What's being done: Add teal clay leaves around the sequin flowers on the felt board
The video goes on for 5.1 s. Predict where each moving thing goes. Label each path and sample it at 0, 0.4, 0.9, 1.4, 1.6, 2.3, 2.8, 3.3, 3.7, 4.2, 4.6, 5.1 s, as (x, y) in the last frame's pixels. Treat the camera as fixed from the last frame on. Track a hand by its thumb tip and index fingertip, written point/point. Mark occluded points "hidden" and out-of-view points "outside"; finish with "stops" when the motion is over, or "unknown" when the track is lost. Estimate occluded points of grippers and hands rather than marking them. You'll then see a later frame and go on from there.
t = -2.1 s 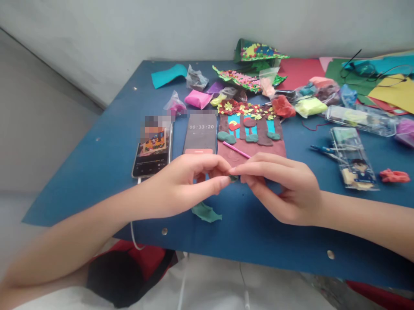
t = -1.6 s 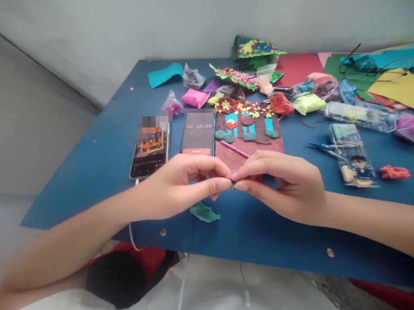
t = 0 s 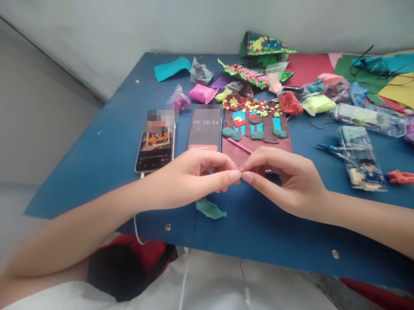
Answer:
small teal clay leaf: (241, 175) (244, 183) (249, 198) (254, 211) (256, 216) (263, 204) (255, 203) (245, 205) (241, 211) (222, 165) (219, 165) (218, 166)
left hand: (242, 175)/(238, 186) (245, 176)/(237, 193) (242, 170)/(231, 194) (245, 183)/(231, 206) (245, 186)/(228, 209) (243, 196)/(251, 196) (249, 200)/(250, 208) (240, 181)/(239, 193) (235, 183)/(232, 196) (224, 226)/(214, 237) (219, 195)/(220, 190) (214, 190)/(223, 178)
right hand: (244, 176)/(244, 178) (249, 180)/(246, 182) (255, 203)/(246, 209) (255, 214)/(263, 227) (254, 218)/(263, 230) (250, 213)/(284, 222) (246, 218)/(259, 208) (260, 200)/(252, 202) (248, 205)/(243, 209) (238, 162)/(230, 168) (239, 168)/(227, 169) (237, 169)/(226, 170)

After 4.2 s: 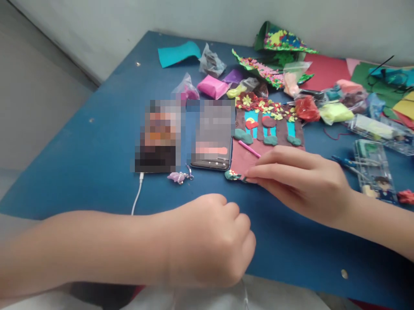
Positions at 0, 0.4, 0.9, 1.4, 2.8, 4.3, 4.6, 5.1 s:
small teal clay leaf: (244, 179) (236, 176) (235, 176) (233, 178) (237, 180) stops
left hand: (238, 245)/(227, 258) (232, 209)/(232, 202) (225, 201)/(236, 188) (229, 201)/(235, 189) (238, 204)/(236, 187) (225, 215)/(217, 228) (233, 212)/(224, 224) (237, 213)/(222, 235)
right hand: (263, 176)/(252, 183) (258, 181)/(243, 181) (255, 181)/(242, 181) (253, 184)/(240, 181) (252, 188)/(242, 183) (255, 219)/(239, 206) (254, 221)/(243, 212) (257, 224)/(258, 224)

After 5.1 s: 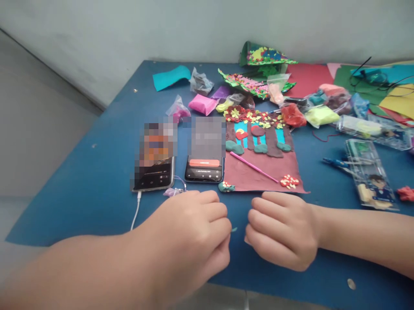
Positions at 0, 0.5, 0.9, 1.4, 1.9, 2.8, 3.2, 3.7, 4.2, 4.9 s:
large flat teal clay piece: (234, 230) (230, 235) (227, 239) hidden hidden (222, 236) stops
tiny teal clay bit: hidden hidden hidden hidden (247, 209) hidden hidden hidden (228, 190) (227, 190)
left hand: (226, 226)/(214, 249) (223, 226)/(216, 240) (230, 249)/(215, 241) (234, 258)/(216, 245) (231, 254)/(210, 245) (225, 248)/(221, 206) (223, 235)/(221, 203) (222, 225)/(223, 198) (220, 225)/(221, 199) (216, 224)/(224, 198)
right hand: (246, 235)/(250, 235) (246, 233)/(246, 224) (246, 236)/(252, 224) (255, 235)/(246, 231) (252, 207)/(248, 215) (235, 191)/(225, 194) (237, 190)/(229, 193) stops

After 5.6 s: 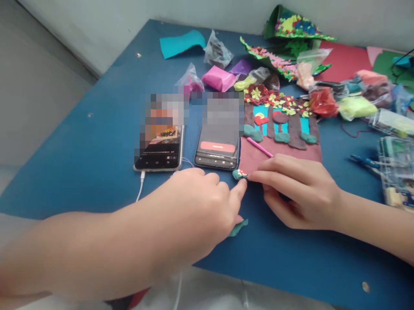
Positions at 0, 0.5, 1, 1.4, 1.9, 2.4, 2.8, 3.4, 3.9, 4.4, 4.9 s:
large flat teal clay piece: (237, 228) (245, 223) (235, 226) (227, 229) (218, 231) stops
tiny teal clay bit: hidden hidden hidden hidden hidden hidden (265, 205) (261, 190) (238, 177) stops
left hand: (232, 216)/(243, 185) (235, 236)/(215, 235) (233, 226)/(219, 236) (237, 232)/(216, 233) (237, 214)/(209, 223) (263, 206)/(262, 220) (260, 205)/(259, 216) (259, 196)/(259, 203) (233, 177)/(225, 191) (235, 172)/(230, 181) (235, 175)/(231, 182)
right hand: (267, 184)/(249, 182) (255, 229)/(249, 215) (261, 231)/(248, 222) (271, 213)/(255, 205) (265, 218)/(260, 215) (269, 215)/(266, 213) (264, 212)/(270, 205) (269, 202)/(269, 196) (265, 202)/(261, 195) (262, 199)/(263, 197) (260, 197)/(262, 196)

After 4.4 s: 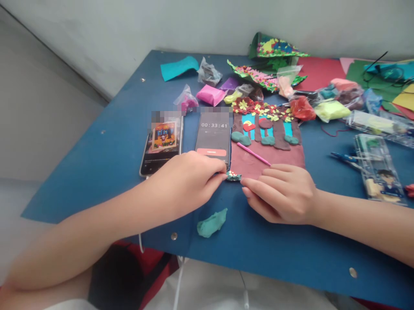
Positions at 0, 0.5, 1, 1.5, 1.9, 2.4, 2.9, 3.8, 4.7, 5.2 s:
left hand: (224, 171)/(222, 180) (225, 174)/(223, 181) (225, 174)/(219, 183) (224, 177)/(212, 189) (221, 179)/(211, 190) (222, 180)/(214, 191) (211, 185)/(203, 196) (220, 179)/(219, 179) stops
right hand: (246, 191)/(250, 192) (245, 190)/(249, 191) (238, 198)/(232, 184) (237, 197)/(232, 182) (237, 198)/(232, 183) (236, 198)/(230, 182) (243, 209)/(228, 199) (236, 202)/(235, 187) stops

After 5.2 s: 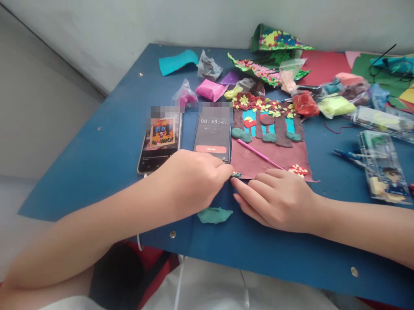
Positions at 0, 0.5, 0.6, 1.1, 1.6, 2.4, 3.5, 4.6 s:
large flat teal clay piece: (214, 215) (214, 215) (214, 215) (214, 215) (214, 215) hidden hidden (224, 211)
left hand: (220, 174)/(218, 180) (217, 176)/(215, 181) (217, 176)/(214, 181) (216, 176)/(211, 184) (219, 193)/(205, 203) (222, 212)/(210, 215) (228, 203)/(205, 216) (219, 214)/(216, 217)
right hand: (237, 198)/(234, 183) (236, 197)/(231, 178) (236, 196)/(230, 177) (233, 200)/(230, 177) (234, 214)/(233, 208) (253, 207)/(241, 198) (244, 209)/(245, 204) (243, 208)/(240, 212)

